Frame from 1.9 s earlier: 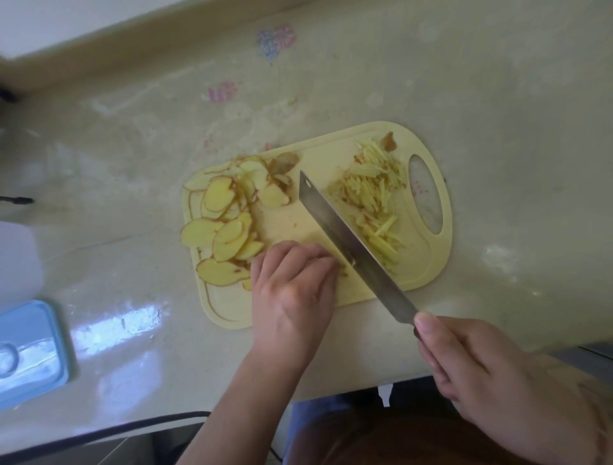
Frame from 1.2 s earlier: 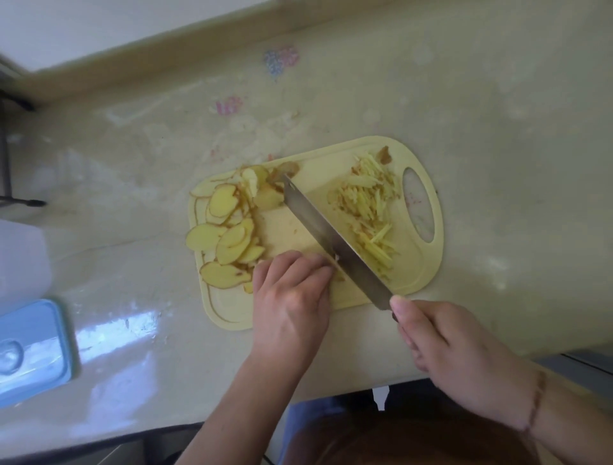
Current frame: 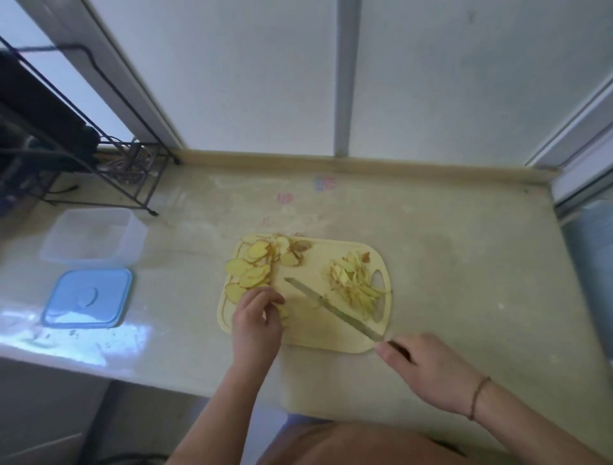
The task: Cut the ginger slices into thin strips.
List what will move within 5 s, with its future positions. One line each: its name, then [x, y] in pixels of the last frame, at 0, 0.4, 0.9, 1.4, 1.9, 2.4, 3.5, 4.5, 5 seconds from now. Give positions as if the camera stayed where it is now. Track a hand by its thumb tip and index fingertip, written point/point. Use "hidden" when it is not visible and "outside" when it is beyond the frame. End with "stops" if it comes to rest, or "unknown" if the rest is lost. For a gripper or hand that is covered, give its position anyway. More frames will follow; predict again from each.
cleaver with wooden handle: [345, 316] [367, 316] [363, 328] [351, 333] [372, 315] [344, 325] [325, 304] [331, 320] [362, 291]
left hand: [267, 310]/[281, 303] [286, 294]/[289, 284] [327, 325]/[331, 323] [342, 283]/[345, 273] [307, 317]/[306, 299] [311, 320]/[317, 315] [315, 313]/[319, 306] [298, 310]/[302, 309] [309, 289]/[312, 283]
right hand: [374, 345]/[407, 368] [398, 357]/[423, 380] [380, 374]/[390, 342] [352, 371]/[381, 343] [396, 344]/[399, 389] [359, 362]/[362, 403] [340, 331]/[351, 378] [348, 354]/[366, 397] [382, 319]/[386, 372]

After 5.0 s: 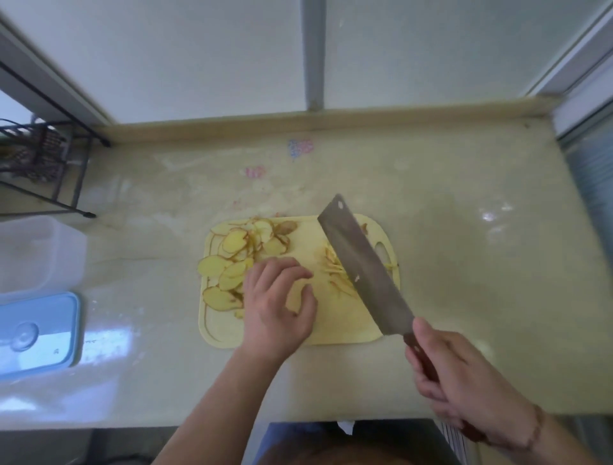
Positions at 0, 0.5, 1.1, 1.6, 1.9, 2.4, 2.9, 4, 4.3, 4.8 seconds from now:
cleaver with wooden handle: [374, 278] [440, 265] [442, 256] [437, 253] [399, 260] [358, 333] [364, 281] [417, 329] [410, 319] [390, 320]
pile of thin ginger strips: [335, 267] [358, 253] [361, 253] [354, 250] [343, 257] stops
left hand: [306, 282]/[307, 274] [371, 290]/[367, 275] [368, 283]/[372, 269] [356, 281]/[355, 278] [298, 258]/[298, 253] [258, 266]/[266, 243] [277, 252]/[283, 236] [366, 224]/[366, 221] [361, 221]/[364, 222] [360, 222]/[357, 221]
right hand: [407, 312]/[417, 370] [476, 311]/[477, 364] [483, 301]/[484, 350] [477, 294]/[483, 344] [438, 298]/[450, 346] [400, 348]/[428, 385] [403, 273]/[438, 296] [481, 342]/[519, 351] [461, 329]/[509, 343] [444, 332]/[488, 339]

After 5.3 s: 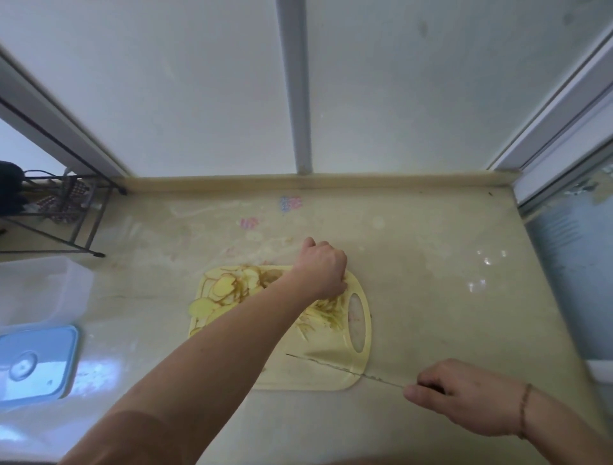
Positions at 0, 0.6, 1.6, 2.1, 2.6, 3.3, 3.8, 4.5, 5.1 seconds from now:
cleaver with wooden handle: [357, 374] [350, 375] [332, 374] [329, 364] [339, 348] [325, 356] [325, 347] [321, 356] [329, 358]
left hand: [341, 276]/[337, 271] [276, 265]/[280, 267] [251, 283]/[261, 277] [240, 287]/[243, 274] [260, 331]/[263, 319] [288, 366]/[281, 344] [210, 355]/[201, 333] [237, 358]/[243, 345] [280, 366]/[283, 355]
right hand: [403, 392]/[445, 400] [394, 394]/[432, 397] [371, 402]/[410, 415] [359, 407]/[404, 415] [379, 377]/[406, 406] [353, 391]/[395, 415] [364, 377]/[390, 405] [359, 385]/[392, 408] [358, 404]/[401, 415]

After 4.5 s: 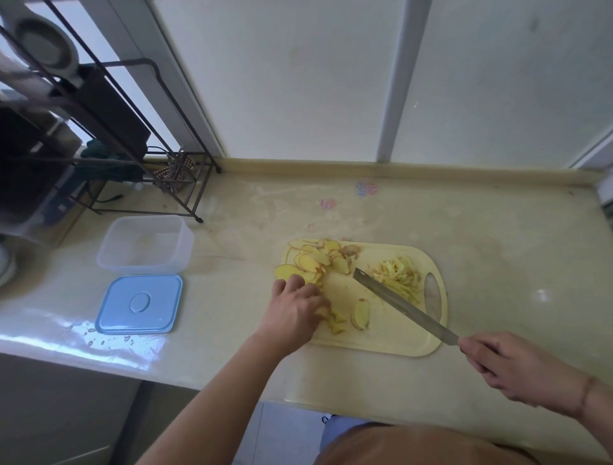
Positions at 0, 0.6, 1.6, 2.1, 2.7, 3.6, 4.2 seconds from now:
cleaver with wooden handle: [414, 313] [424, 312] [431, 308] [429, 311] [428, 311] [393, 326] [394, 321]
left hand: [319, 317]/[326, 306] [362, 327]/[362, 319] [328, 265]/[331, 267] [342, 274]/[339, 271] [358, 298]/[357, 284] [369, 321]/[369, 314] [358, 329]/[363, 317]
right hand: [457, 335]/[484, 364] [463, 346]/[495, 370] [471, 341]/[498, 368] [469, 342]/[496, 370] [468, 341]/[493, 372] [416, 362]/[422, 400] [419, 358]/[426, 398]

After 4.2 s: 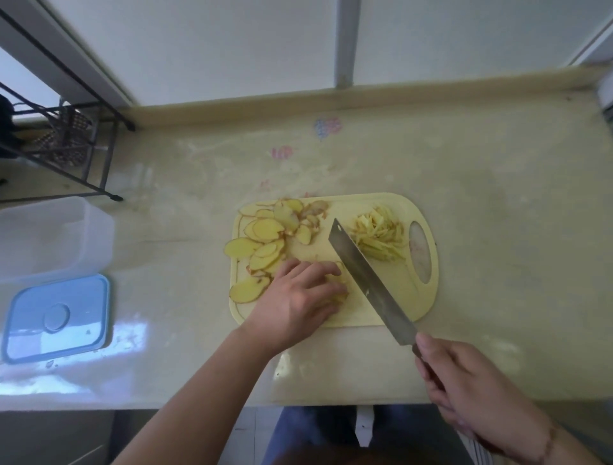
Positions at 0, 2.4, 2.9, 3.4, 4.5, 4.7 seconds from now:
cleaver with wooden handle: [378, 292] [367, 279] [369, 291] [368, 296] [358, 284] [365, 290]
small stack of ginger slices: [340, 290] [346, 279] stops
left hand: [337, 303]/[341, 288] [337, 283]/[338, 280] stops
right hand: [416, 338]/[426, 380] [411, 313]/[414, 350] [439, 355]/[389, 345] [415, 345]/[402, 379] [402, 315]/[412, 365] [405, 320]/[412, 379]

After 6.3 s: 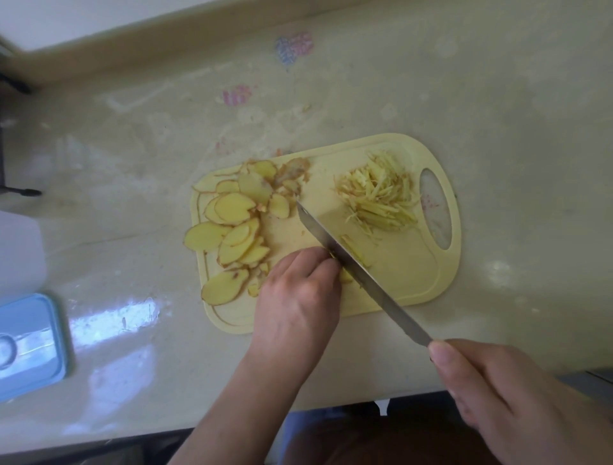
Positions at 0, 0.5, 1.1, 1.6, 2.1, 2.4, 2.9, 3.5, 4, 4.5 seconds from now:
cleaver with wooden handle: [374, 288] [372, 283] [353, 267] [370, 295] [379, 304] [368, 297] [370, 302] [371, 285] [354, 274] [357, 291]
left hand: [323, 272]/[329, 274] [323, 269]/[330, 268] [325, 270]/[331, 272] [319, 271]/[331, 274] [325, 274]/[329, 280] [319, 280]/[330, 278] [327, 283]/[328, 279] [329, 286]/[327, 277] [331, 279]/[334, 271] [328, 284]/[330, 278]
right hand: [469, 355]/[449, 371] [434, 338]/[448, 366] [414, 319]/[432, 348] [447, 332]/[456, 386] [477, 387]/[462, 392] [436, 348]/[459, 389] [442, 356]/[452, 383] [431, 344]/[461, 373] [413, 325]/[445, 369] [418, 350]/[452, 388]

